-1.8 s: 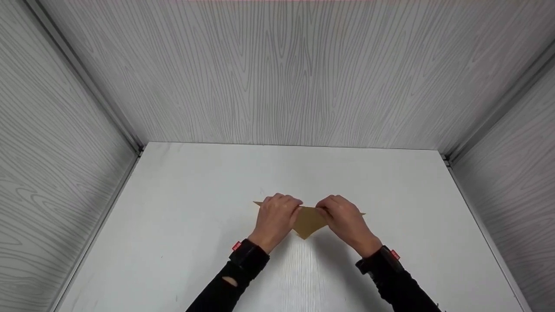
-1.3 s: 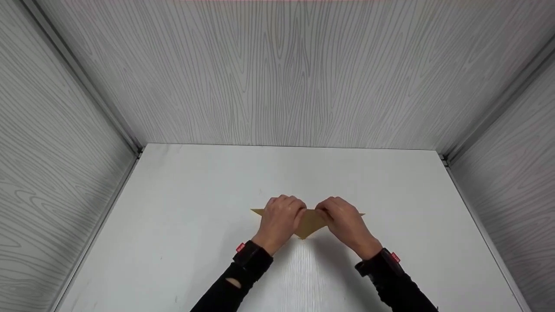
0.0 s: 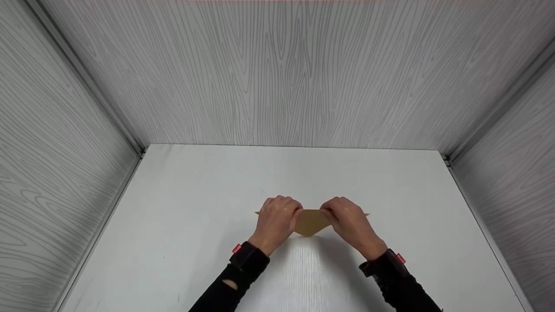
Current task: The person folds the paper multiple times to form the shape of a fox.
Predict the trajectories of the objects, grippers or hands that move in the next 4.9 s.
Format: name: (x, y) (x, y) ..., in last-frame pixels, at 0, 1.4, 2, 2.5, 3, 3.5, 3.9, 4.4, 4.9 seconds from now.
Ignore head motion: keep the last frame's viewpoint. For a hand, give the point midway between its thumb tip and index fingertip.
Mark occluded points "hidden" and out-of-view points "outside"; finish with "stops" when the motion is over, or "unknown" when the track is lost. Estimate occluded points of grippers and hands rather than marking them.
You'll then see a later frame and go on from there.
yellow origami paper: (310, 220) (310, 219) (314, 218) (321, 217) (319, 218) (309, 215) (310, 220) (306, 229) (303, 233)
left hand: (298, 206) (293, 205) (280, 203) (273, 200) (276, 198) (267, 202) (266, 201) (264, 209) (261, 211)
right hand: (317, 208) (319, 208) (326, 206) (334, 204) (331, 207) (340, 204) (346, 201) (338, 210) (333, 214)

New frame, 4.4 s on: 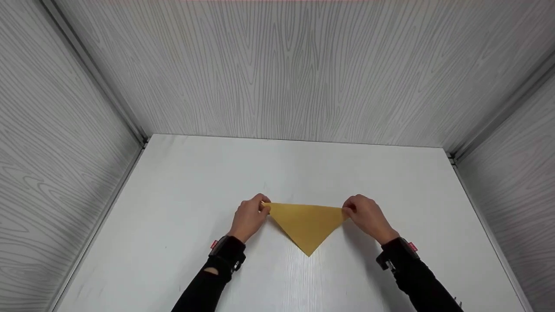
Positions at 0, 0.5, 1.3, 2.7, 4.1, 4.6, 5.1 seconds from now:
left hand: (267, 202) (264, 204) (280, 211) (288, 218) (289, 218) (290, 216) (290, 223)
right hand: (341, 206) (335, 209) (335, 208) (316, 221) (302, 224) (310, 231) (311, 226)

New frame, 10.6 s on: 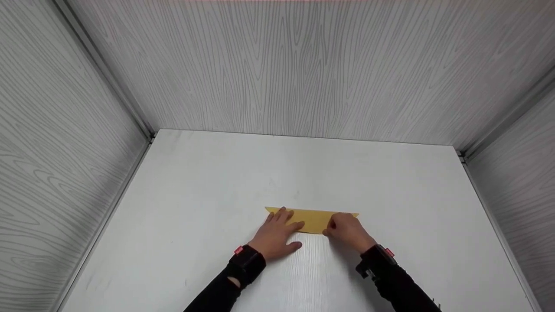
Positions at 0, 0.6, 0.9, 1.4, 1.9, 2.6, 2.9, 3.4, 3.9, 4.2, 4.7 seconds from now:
right hand: (322, 227) (337, 227) (321, 225) (314, 227) stops

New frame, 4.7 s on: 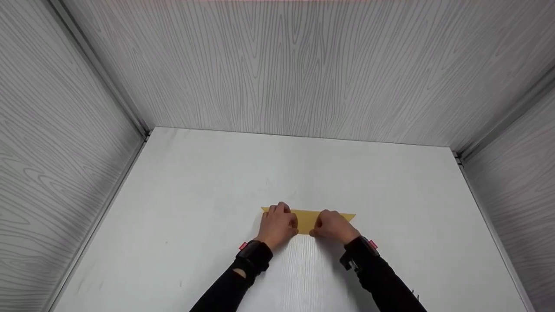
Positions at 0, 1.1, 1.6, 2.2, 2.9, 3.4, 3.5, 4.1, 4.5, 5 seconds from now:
right hand: (310, 230) (298, 229) (292, 229) (300, 228) (325, 231) (333, 231) (333, 231) (330, 227) (316, 226) (317, 218)

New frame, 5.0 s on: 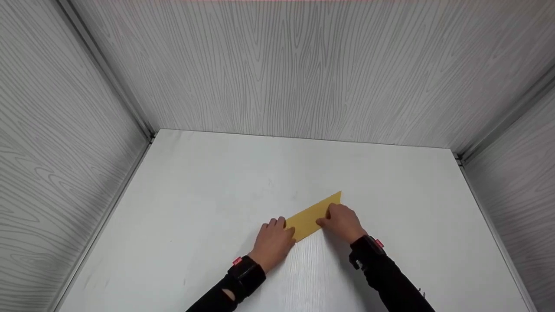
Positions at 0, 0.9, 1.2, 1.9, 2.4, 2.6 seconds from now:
left hand: (290, 232) (309, 236) (309, 235) (309, 235) (309, 232) (304, 219)
right hand: (319, 218) (317, 208) (321, 207) (321, 200) (320, 198) (320, 195)

